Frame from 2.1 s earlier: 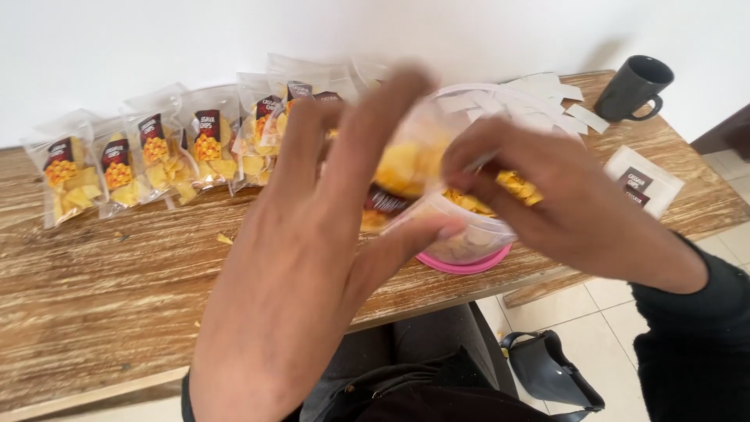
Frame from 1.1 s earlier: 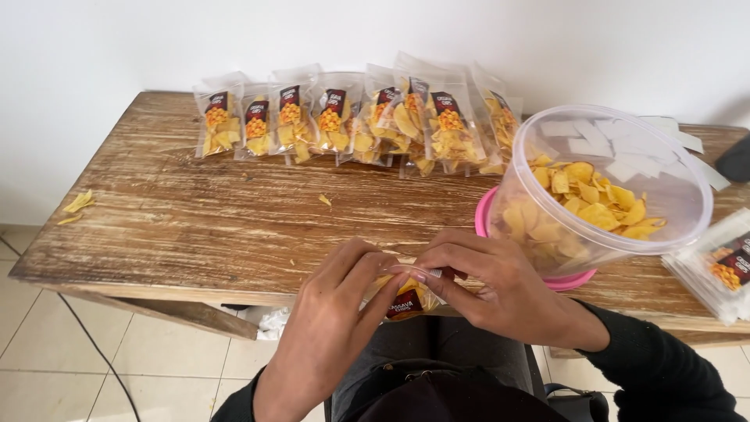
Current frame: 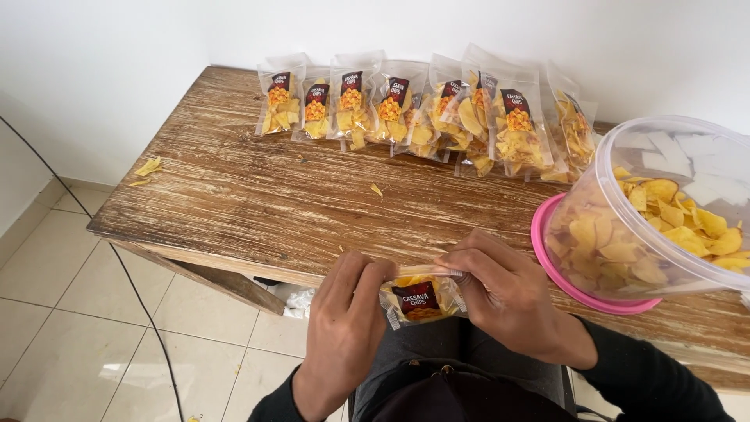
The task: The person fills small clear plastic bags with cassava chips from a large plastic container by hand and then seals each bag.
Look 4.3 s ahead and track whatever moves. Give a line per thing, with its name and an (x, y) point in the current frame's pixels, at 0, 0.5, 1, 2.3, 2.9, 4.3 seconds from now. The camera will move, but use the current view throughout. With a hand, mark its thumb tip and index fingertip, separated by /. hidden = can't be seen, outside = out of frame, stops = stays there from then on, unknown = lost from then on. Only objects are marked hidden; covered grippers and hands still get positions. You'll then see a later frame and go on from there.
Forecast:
clear cassava chips bag: (420, 295) (410, 277) (410, 288) (233, 109) (248, 72) hidden
left hand: (356, 279)/(390, 274) (394, 258)/(387, 245) (391, 259)/(393, 251) (232, 113)/(205, 98) (269, 103)/(264, 92) outside
right hand: (461, 259)/(446, 265) (431, 256)/(431, 252) (427, 269)/(426, 262) (282, 131)/(262, 107) (323, 161)/(316, 128) outside

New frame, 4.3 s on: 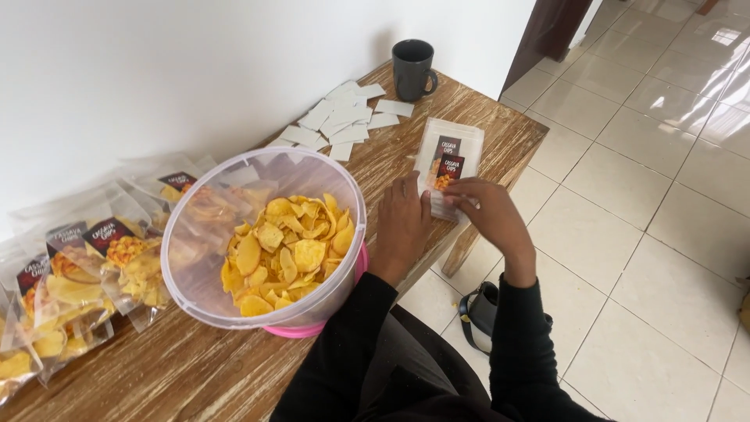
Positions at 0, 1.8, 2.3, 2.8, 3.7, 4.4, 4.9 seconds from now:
clear cassava chips bag: (444, 176) (444, 176) (444, 176) (444, 176) (443, 174) (406, 198) outside
right hand: (453, 201)/(443, 191) (445, 203)/(442, 196) (450, 201)/(445, 196) (449, 208)/(443, 192) (448, 210)/(443, 195) (483, 238)/(469, 223) outside

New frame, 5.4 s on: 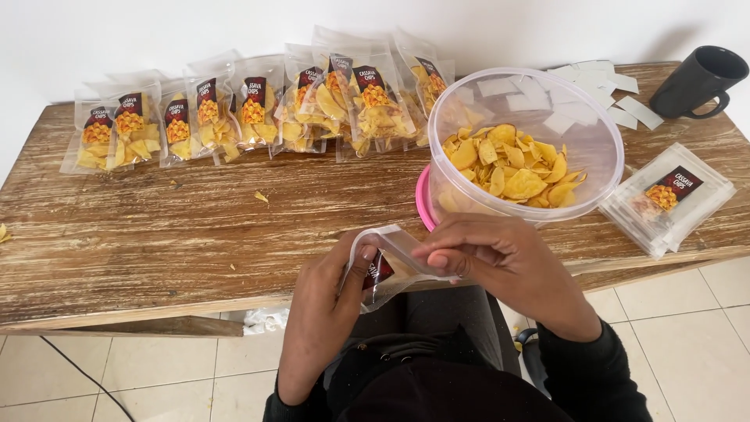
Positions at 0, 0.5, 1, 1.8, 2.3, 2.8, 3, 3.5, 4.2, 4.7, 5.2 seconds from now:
clear cassava chips bag: (387, 268) (387, 283) (379, 274) (408, 287) (439, 315) (377, 296) (389, 269) (453, 72) (424, 80) (411, 112) (418, 113)
handful of yellow chips: hidden hidden hidden hidden hidden hidden hidden hidden hidden (568, 82) (541, 92)
left hand: (371, 249)/(380, 259) (380, 256)/(400, 258) (446, 303)/(445, 295) (429, 319)/(423, 335) (475, 357)/(464, 338) (466, 296)/(474, 269) (489, 266)/(504, 245) (529, 97)/(532, 16) (509, 105)/(507, 31) (483, 139)/(492, 58) (497, 144)/(506, 64)
right hand: (429, 262)/(411, 253) (426, 286)/(415, 292) (445, 312)/(449, 299) (464, 336)/(464, 310) (487, 377)/(468, 359) (491, 357)/(440, 338) (520, 342)/(470, 314) (521, 214)/(479, 154) (528, 206)/(491, 169) (576, 99)/(573, 99) (536, 107)/(530, 93)

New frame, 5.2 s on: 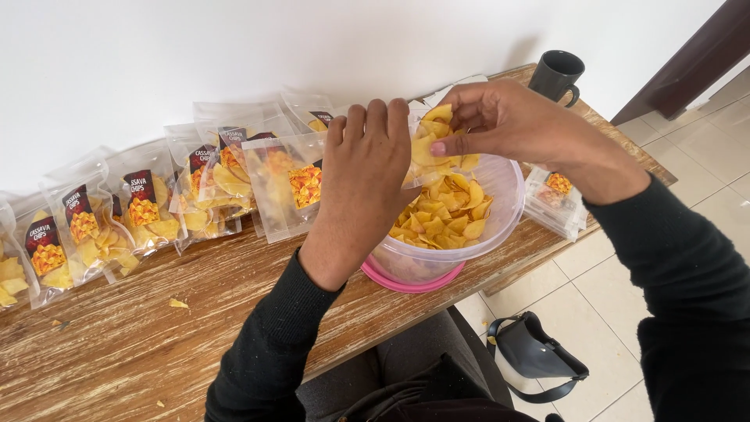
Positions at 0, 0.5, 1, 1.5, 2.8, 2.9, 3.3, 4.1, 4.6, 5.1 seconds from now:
clear cassava chips bag: (328, 178) (324, 180) (328, 184) (334, 187) (338, 112) (331, 112) (334, 132) (319, 192) stops
handful of yellow chips: (436, 138) (427, 135) (423, 145) (432, 159) (342, 132) (335, 129) hidden hidden hidden hidden
left hand: (413, 187)/(397, 119) (400, 184)/(389, 111) (423, 188)/(402, 114) (435, 198)/(407, 120) (413, 114)/(316, 7) (404, 111)/(309, 10) (416, 144)/(328, 25) (419, 196)/(393, 79) (428, 171)/(375, 68) (424, 179)/(390, 72)
right hand: (436, 154)/(427, 140) (443, 135)/(421, 105) (435, 140)/(440, 122) (456, 150)/(429, 122) (451, 243)/(368, 217) (436, 246)/(385, 229) (435, 243)/(395, 229) (435, 136)/(413, 108) (420, 114)/(408, 130) (446, 140)/(403, 135)

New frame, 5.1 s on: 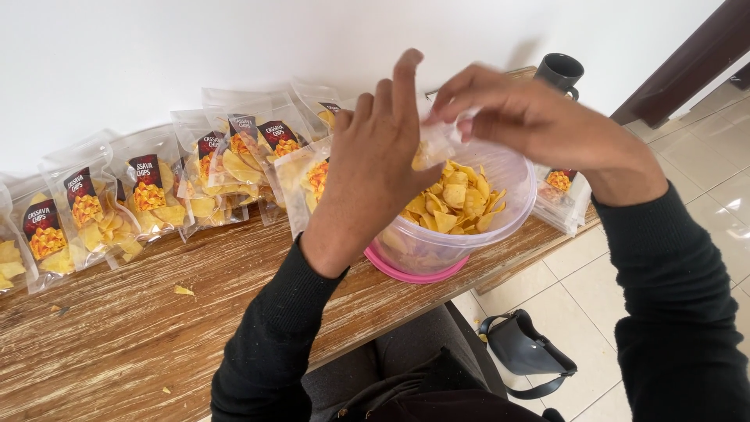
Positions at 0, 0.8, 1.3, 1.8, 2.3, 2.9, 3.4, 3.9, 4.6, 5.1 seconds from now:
clear cassava chips bag: (346, 176) (340, 165) (345, 171) (348, 183) (354, 177) (356, 149) (369, 140) (381, 144) (363, 173) (407, 165)
handful of yellow chips: hidden hidden (488, 100) (450, 123) (451, 127) (415, 117) hidden hidden hidden hidden
handful of yellow chips: hidden hidden hidden hidden hidden hidden hidden (456, 204) (474, 131) (437, 150)
left hand: (442, 170)/(419, 61) (430, 157)/(396, 47) (433, 175)/(420, 64) (440, 175)/(409, 69) (456, 181)/(436, 74) (434, 150)/(393, 42) (432, 161)/(377, 59) (439, 173)/(408, 65) (446, 189)/(438, 69) (467, 195)/(454, 78)
right hand: (470, 129)/(430, 123) (451, 234)/(429, 224) (488, 99)/(463, 51) (448, 130)/(422, 100) (445, 144)/(437, 121) (487, 124)/(450, 123) (435, 243)/(382, 204) (439, 231)/(438, 224) (501, 151)/(493, 122) (454, 144)/(447, 132)

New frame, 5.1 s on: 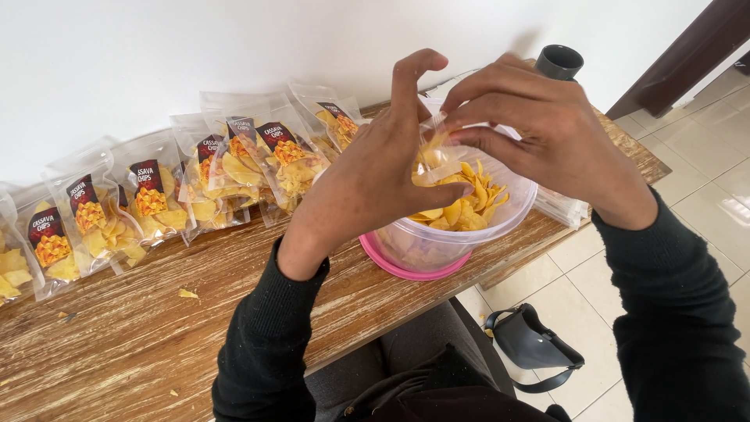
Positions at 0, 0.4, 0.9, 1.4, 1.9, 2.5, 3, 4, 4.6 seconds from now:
clear cassava chips bag: (404, 162) (410, 154) (369, 160) (359, 157) (371, 161) (373, 164) (403, 160) (419, 141) (362, 295)
handful of yellow chips: hidden hidden hidden (443, 206) (449, 113) (434, 137) hidden hidden hidden
left hand: (466, 189)/(448, 72) (470, 183)/(445, 65) (440, 170)/(416, 58) (434, 172)/(408, 59) (451, 180)/(441, 61) (453, 178)/(440, 63) (460, 182)/(459, 79) (437, 163)/(437, 61) (279, 361)/(162, 301)
right hand: (450, 138)/(443, 126) (522, 112)/(467, 127) (467, 170)/(441, 145) (450, 222)/(429, 204) (458, 149)/(442, 114) (452, 144)/(456, 129) (446, 163)/(427, 151) (469, 146)/(465, 93) (393, 283)/(391, 291)

